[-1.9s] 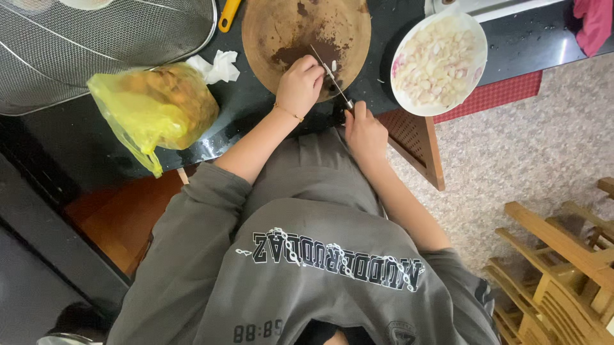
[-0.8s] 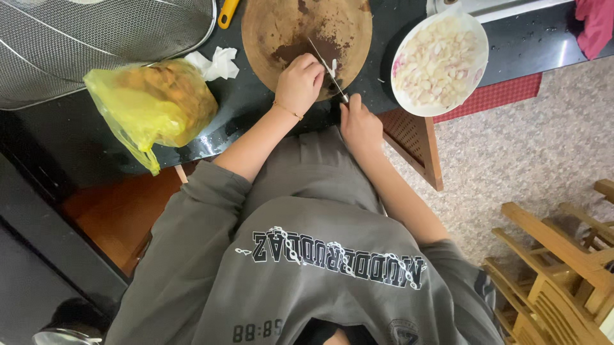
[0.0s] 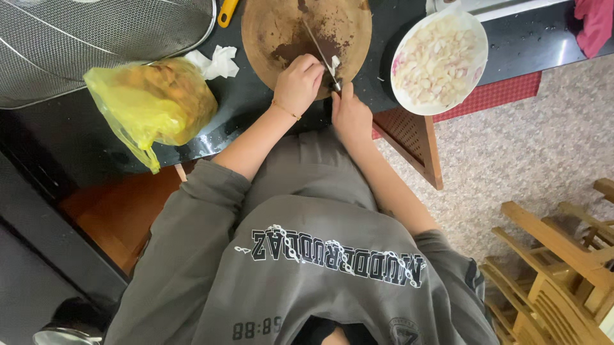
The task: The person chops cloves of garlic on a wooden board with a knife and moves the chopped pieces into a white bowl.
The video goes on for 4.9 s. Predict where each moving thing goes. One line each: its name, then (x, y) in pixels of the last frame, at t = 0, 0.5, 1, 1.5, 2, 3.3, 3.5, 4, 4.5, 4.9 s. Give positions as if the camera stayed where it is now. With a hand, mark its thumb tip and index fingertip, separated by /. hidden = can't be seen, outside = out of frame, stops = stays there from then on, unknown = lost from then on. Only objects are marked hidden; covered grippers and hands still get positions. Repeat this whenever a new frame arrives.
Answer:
kitchen knife with wooden handle: (330, 70) (334, 78) (340, 60) (348, 85) (355, 78) (375, 98) (368, 92) (417, 68) (415, 78) (414, 93)
left hand: (319, 67)/(318, 75) (319, 70)/(318, 75) (323, 67)/(319, 59) (337, 94)/(347, 45) (329, 88)/(298, 35) (350, 83)/(352, 58) (339, 90)/(339, 75) (261, 23)/(259, 7) outside outside
right hand: (334, 94)/(344, 93) (339, 102)/(350, 106) (347, 86)/(357, 86) (363, 109)/(372, 107) (362, 104)/(362, 107) (383, 128)/(387, 130) (380, 121)/(387, 125) (427, 97)/(426, 96) (425, 104)/(428, 106) (422, 120)/(427, 118)

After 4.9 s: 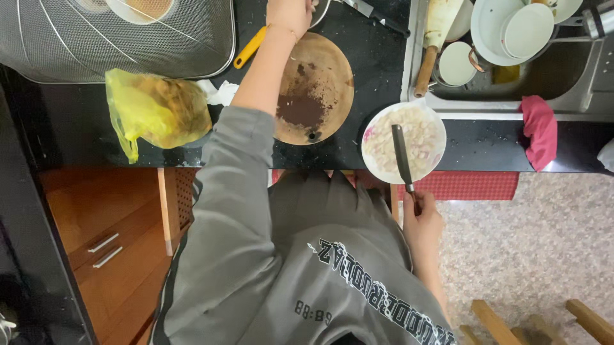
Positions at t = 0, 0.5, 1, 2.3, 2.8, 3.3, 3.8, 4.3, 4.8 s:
kitchen knife with wooden handle: (405, 170) (397, 160) (384, 141) (337, 117) (337, 118) (339, 117) (334, 114) (335, 121) (340, 126)
peeled garlic clove: hidden hidden (318, 105) (322, 105) (323, 103) (324, 103) (325, 105) (326, 110) (333, 114)
left hand: (309, 7)/(309, 11) (326, 13)/(328, 10) (321, 107)/(320, 100) (319, 108)/(320, 113) (319, 106)/(321, 112) (320, 106)/(323, 110) (320, 109)/(322, 114) (320, 111)/(322, 115) (326, 115)/(327, 119)
right hand: (407, 195)/(413, 195) (400, 185)/(406, 186) (388, 163)/(393, 162) (349, 137)/(358, 137) (347, 139)/(357, 139) (352, 140)/(361, 137) (344, 133)/(355, 130) (345, 142)/(356, 138) (344, 146)/(355, 148)

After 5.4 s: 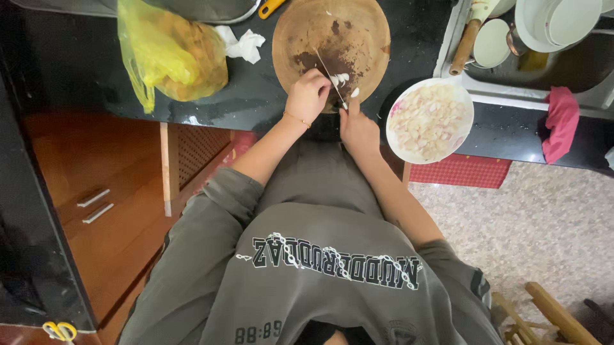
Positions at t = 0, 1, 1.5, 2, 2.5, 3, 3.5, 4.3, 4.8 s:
kitchen knife with wooden handle: (338, 92) (350, 85) (352, 83) (351, 91) (344, 78) (357, 96) (414, 136) (422, 149) (399, 143)
left hand: (327, 85)/(328, 88) (337, 73)/(339, 77) (334, 71)/(338, 75) (334, 74)/(335, 79) (331, 77)/(336, 75) (351, 116)/(363, 72) (378, 74)/(394, 66) (386, 57)/(407, 55) unknown
right hand: (341, 111)/(350, 109) (356, 106)/(366, 97) (357, 106)/(366, 106) (357, 114)/(368, 114) (348, 101)/(358, 91) (365, 118)/(380, 118) (411, 162)/(421, 165) (417, 175)/(424, 179) (395, 169)/(407, 172)

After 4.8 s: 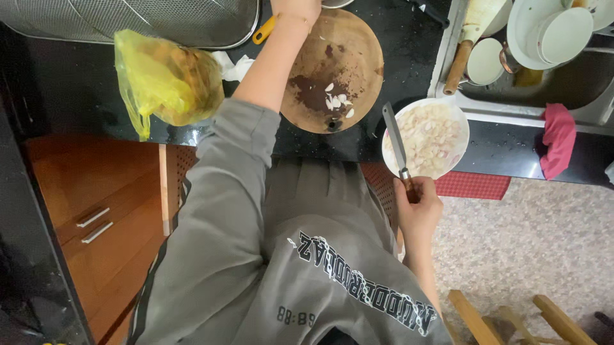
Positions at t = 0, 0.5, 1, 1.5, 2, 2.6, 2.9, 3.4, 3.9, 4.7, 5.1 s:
kitchen knife with wooden handle: (400, 155) (346, 142) (346, 122) (343, 131) (340, 118) (343, 115) (341, 120) (343, 121) (338, 115) (343, 114) (340, 119)
peeled garlic clove: hidden hidden (318, 112) (322, 107) (321, 103) (325, 102) (327, 103) stops
right hand: (397, 181)/(409, 183) (354, 162)/(361, 161) (353, 146)/(361, 148) (352, 151)/(362, 155) (344, 139)/(357, 142) (348, 136)/(360, 138) (347, 141)/(360, 143) (351, 142)/(365, 144) (344, 135)/(357, 135) (348, 137)/(360, 138) (345, 140)/(358, 140)

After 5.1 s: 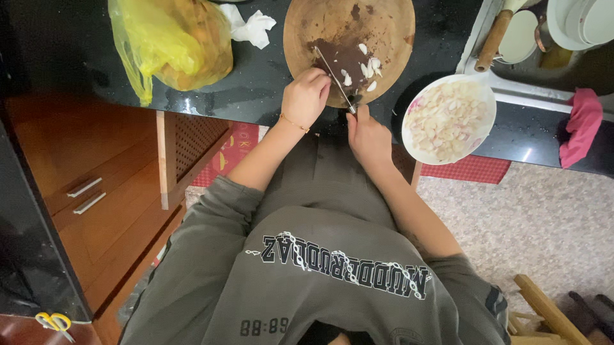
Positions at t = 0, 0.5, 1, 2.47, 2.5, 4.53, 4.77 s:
kitchen knife with wooden handle: (343, 93) (346, 81) (359, 102) (329, 94) (332, 94) (410, 134) (406, 132)
peeled garlic clove: (370, 67) (370, 67) (370, 67) (336, 76) (341, 76) hidden hidden
left hand: (326, 82)/(326, 86) (328, 81)/(331, 75) (348, 113)/(362, 71) (342, 93)/(332, 44) (346, 96)/(337, 46) unknown
right hand: (348, 116)/(360, 116) (350, 106)/(363, 104) (370, 130)/(380, 130) (326, 120)/(324, 125) (328, 121)/(325, 127) (408, 161)/(414, 160) (405, 158)/(411, 156)

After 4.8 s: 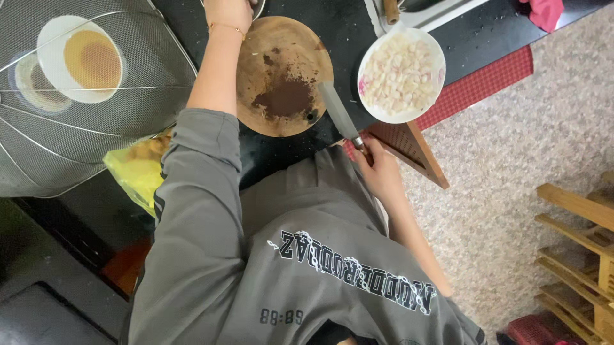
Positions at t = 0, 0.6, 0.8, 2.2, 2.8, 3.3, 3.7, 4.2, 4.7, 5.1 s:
kitchen knife with wooden handle: (346, 126) (342, 134) (347, 129) (411, 108) (426, 113) (409, 117) (415, 114) (403, 123) (422, 118) (314, 129)
peeled garlic clove: hidden hidden hidden (290, 112) hidden hidden hidden (287, 108) (281, 111) (276, 114)
right hand: (352, 152)/(360, 148) (347, 161)/(355, 158) (350, 156)/(355, 153) (413, 137)/(422, 134) (419, 141)/(426, 140) (408, 142)/(415, 138) (410, 140)/(419, 134) (403, 144)/(407, 139) (420, 141)/(417, 141) (322, 147)/(332, 147)

